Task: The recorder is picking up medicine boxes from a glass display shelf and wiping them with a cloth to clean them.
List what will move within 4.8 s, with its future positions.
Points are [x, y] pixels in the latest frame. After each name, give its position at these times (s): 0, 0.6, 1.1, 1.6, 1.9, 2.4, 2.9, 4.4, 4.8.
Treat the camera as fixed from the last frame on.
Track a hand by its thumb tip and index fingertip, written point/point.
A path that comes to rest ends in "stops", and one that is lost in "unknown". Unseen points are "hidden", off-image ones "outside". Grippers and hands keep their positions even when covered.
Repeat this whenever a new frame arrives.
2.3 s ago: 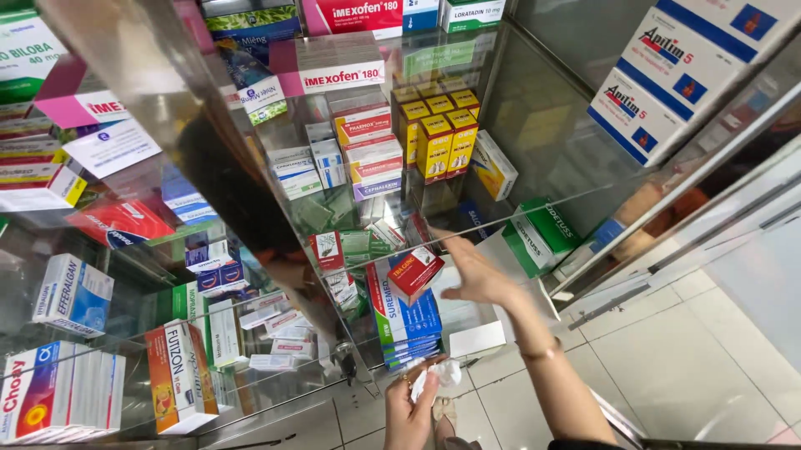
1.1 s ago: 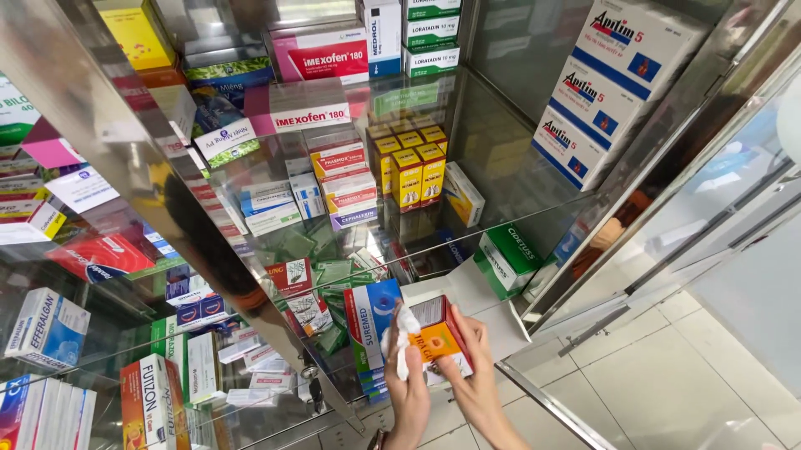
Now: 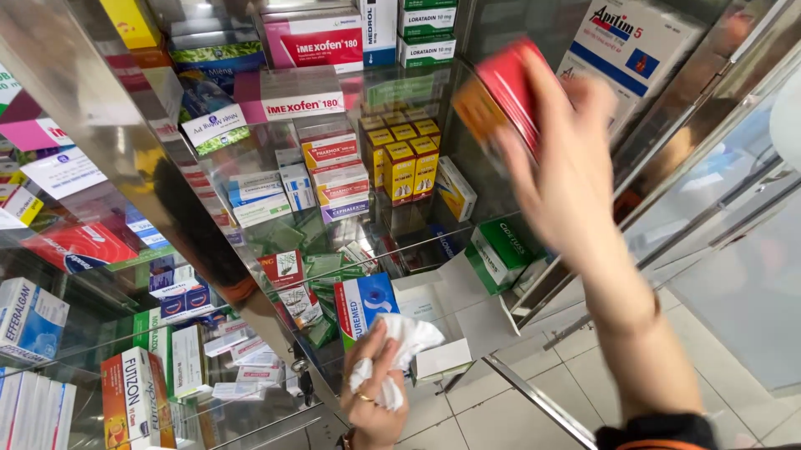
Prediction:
white wiping cloth: [400, 350] [391, 353] [389, 355] [377, 367] [371, 376] [371, 361] [383, 319] [375, 194] [374, 156]
red and orange Tra Gung box: [503, 106] [464, 67] [461, 63] [472, 63] stops
red and orange Tra Gung box: [283, 269] [283, 269] [283, 269] [283, 269] [283, 269] [346, 279] [418, 324] [500, 367] [504, 376]
left hand: [392, 357]/[390, 338] [380, 371]/[380, 343] [384, 369]/[381, 348] [376, 379]/[370, 362] [366, 392]/[359, 371] [379, 375]/[370, 350] [387, 319]/[393, 301] [399, 214]/[364, 181] [420, 162]/[385, 147]
right hand: [500, 139]/[530, 64] [466, 68]/[487, 41] [461, 62]/[485, 39] [461, 385]/[446, 366] [325, 318]/[314, 264] [368, 307]/[362, 259] [422, 355]/[417, 314] [525, 389]/[515, 349] [533, 386]/[513, 356]

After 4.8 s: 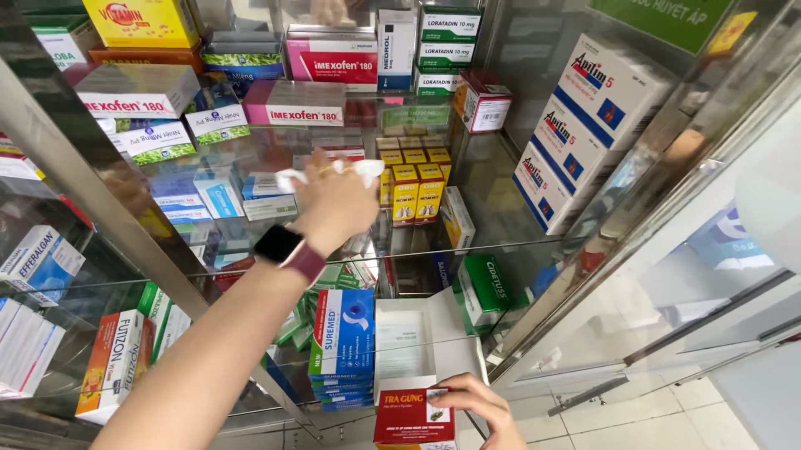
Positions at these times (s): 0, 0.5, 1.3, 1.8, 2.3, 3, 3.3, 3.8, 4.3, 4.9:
white wiping cloth: [333, 174] [467, 239] [340, 412] [327, 415] [340, 415] [346, 416] [348, 417] [352, 419] [355, 420] [319, 410]
red and orange Tra Gung box: [416, 419] [440, 409] [426, 111] [453, 126] [456, 127] [458, 128] [463, 130] [463, 130] [466, 131] [483, 133]
left hand: [373, 187]/[349, 168] [444, 257]/[469, 221] [337, 418]/[344, 396] [328, 424]/[336, 403] [341, 422]/[346, 407] [357, 422]/[362, 414] [360, 423]/[367, 416] [357, 429]/[371, 422] [365, 428]/[373, 418] [317, 406]/[324, 395]
right hand: [441, 438]/[435, 402] [463, 417]/[461, 400] [420, 128]/[449, 90] [452, 133]/[491, 91] [447, 133]/[493, 90] [447, 135]/[486, 105] [457, 139]/[489, 108] [451, 133]/[476, 89] [449, 129]/[455, 88] [271, 349]/[277, 320]

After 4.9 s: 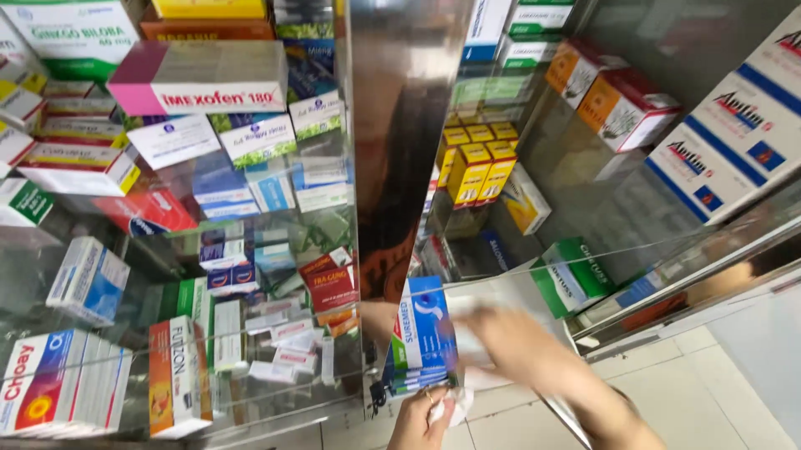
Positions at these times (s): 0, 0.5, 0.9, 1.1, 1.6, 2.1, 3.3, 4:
white wiping cloth: [453, 405] [429, 389] [488, 351] [491, 352] [514, 363] [462, 337] [448, 337] [435, 345]
red and orange Tra Gung box: [329, 280] [389, 281] [492, 352] [503, 368] [504, 345] [491, 365] [714, 107] [596, 18]
left hand: [451, 402]/[453, 390] [421, 386]/[420, 372] [506, 369]/[517, 349] [493, 350]/[504, 336] [516, 376]/[533, 356] [462, 332]/[463, 328] [446, 332]/[451, 324] [433, 343]/[435, 335]
right hand: [456, 363]/[445, 330] [398, 307]/[397, 259] [498, 372]/[519, 331] [496, 386]/[524, 333] [520, 364]/[512, 342] [520, 367]/[509, 344] [664, 167]/[789, 67] [592, 30]/outside

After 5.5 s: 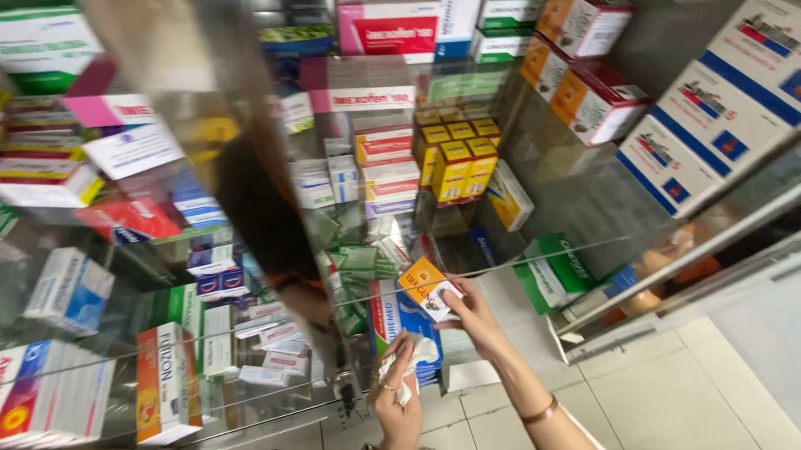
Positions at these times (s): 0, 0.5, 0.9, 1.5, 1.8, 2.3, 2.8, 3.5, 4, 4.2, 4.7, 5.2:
white wiping cloth: [407, 365] [457, 338] [446, 319] [463, 334] [485, 366] [480, 393] [462, 379] [455, 381] [444, 380] [440, 383] [461, 369] [448, 337]
red and orange Tra Gung box: [429, 289] [472, 348] [461, 368] [486, 388] [516, 374] [559, 355] [611, 9] [600, 45] [631, 60] stops
red and orange Tra Gung box: [315, 269] [315, 269] [315, 269] [315, 269] [315, 269] [315, 269] [315, 269] [315, 269] [315, 269] [306, 268] [436, 314] [477, 357]
left hand: [413, 369]/[413, 346] [465, 341]/[474, 312] [443, 317]/[454, 311] [459, 328]/[474, 327] [478, 371]/[489, 354] [481, 383]/[492, 370] [467, 373]/[473, 362] [455, 374]/[461, 363] [438, 378]/[439, 369] [436, 380]/[438, 371] [456, 372]/[465, 356] [447, 334]/[452, 318]
right hand: [439, 302]/[437, 283] [491, 356]/[488, 323] [482, 393]/[482, 333] [519, 382]/[502, 342] [551, 368]/[535, 337] [560, 380]/[613, 326] [604, 60]/outside [591, 48]/[620, 36] [356, 296]/[344, 266] [317, 275]/[298, 247] [455, 343]/[458, 300] [480, 382]/[499, 337]

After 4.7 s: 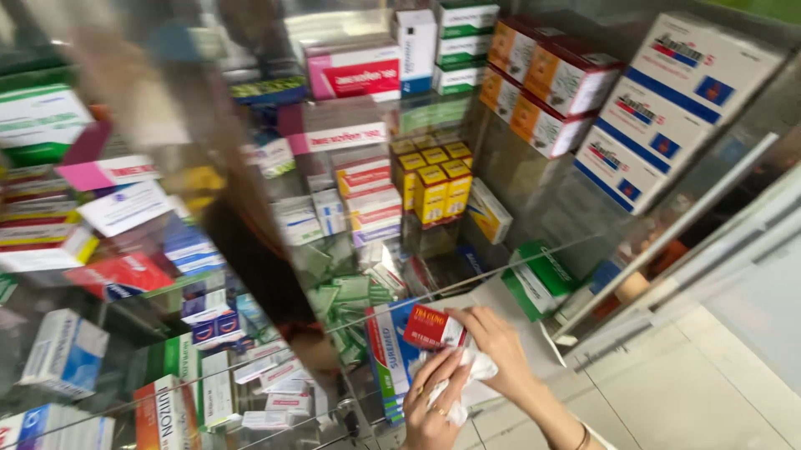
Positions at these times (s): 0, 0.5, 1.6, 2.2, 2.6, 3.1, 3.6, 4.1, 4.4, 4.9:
white wiping cloth: [461, 379] [447, 349] [439, 334] [435, 350] stops
red and orange Tra Gung box: [433, 329] [486, 363] [473, 379] [515, 394] [544, 6] outside [542, 3] [546, 3] [549, 5] [569, 6]
left hand: [457, 382]/[463, 365] [446, 347]/[448, 330] [439, 335]/[456, 327] [443, 351]/[448, 340] [434, 361]/[445, 335] [431, 352]/[439, 335] [429, 357]/[439, 336] stops
right hand: [453, 355]/[449, 311] [483, 389]/[493, 342] [488, 393]/[491, 350] [542, 416]/[527, 368] [571, 16]/outside [551, 5]/outside outside [550, 5]/outside [563, 5]/outside [374, 143]/[403, 128]

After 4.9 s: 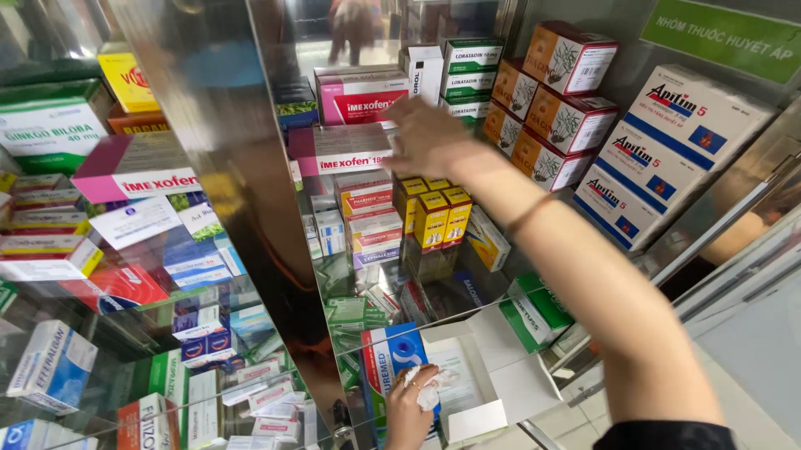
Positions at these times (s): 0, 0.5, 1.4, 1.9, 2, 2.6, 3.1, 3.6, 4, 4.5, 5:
white wiping cloth: [432, 386] [431, 385] outside [483, 390] [473, 393] [437, 386] [513, 435] [470, 385] [449, 385] [471, 421] [421, 375]
pink and white Imexofen 180 box: [342, 150] [335, 156] [451, 343] [510, 437] [506, 430] [488, 433] [503, 401] [515, 419] [507, 435] [523, 420] [529, 186]
left hand: [426, 392]/[433, 369] [425, 394]/[433, 369] [507, 432]/[505, 409] [487, 397]/[497, 370] [473, 389]/[480, 364] [438, 386]/[442, 378] outside/[538, 431] [466, 395]/[475, 368] [454, 380]/[459, 369] [474, 423]/[478, 393] [420, 385]/[422, 354]
right hand: [382, 172]/[409, 160] [341, 189]/[346, 132] unknown

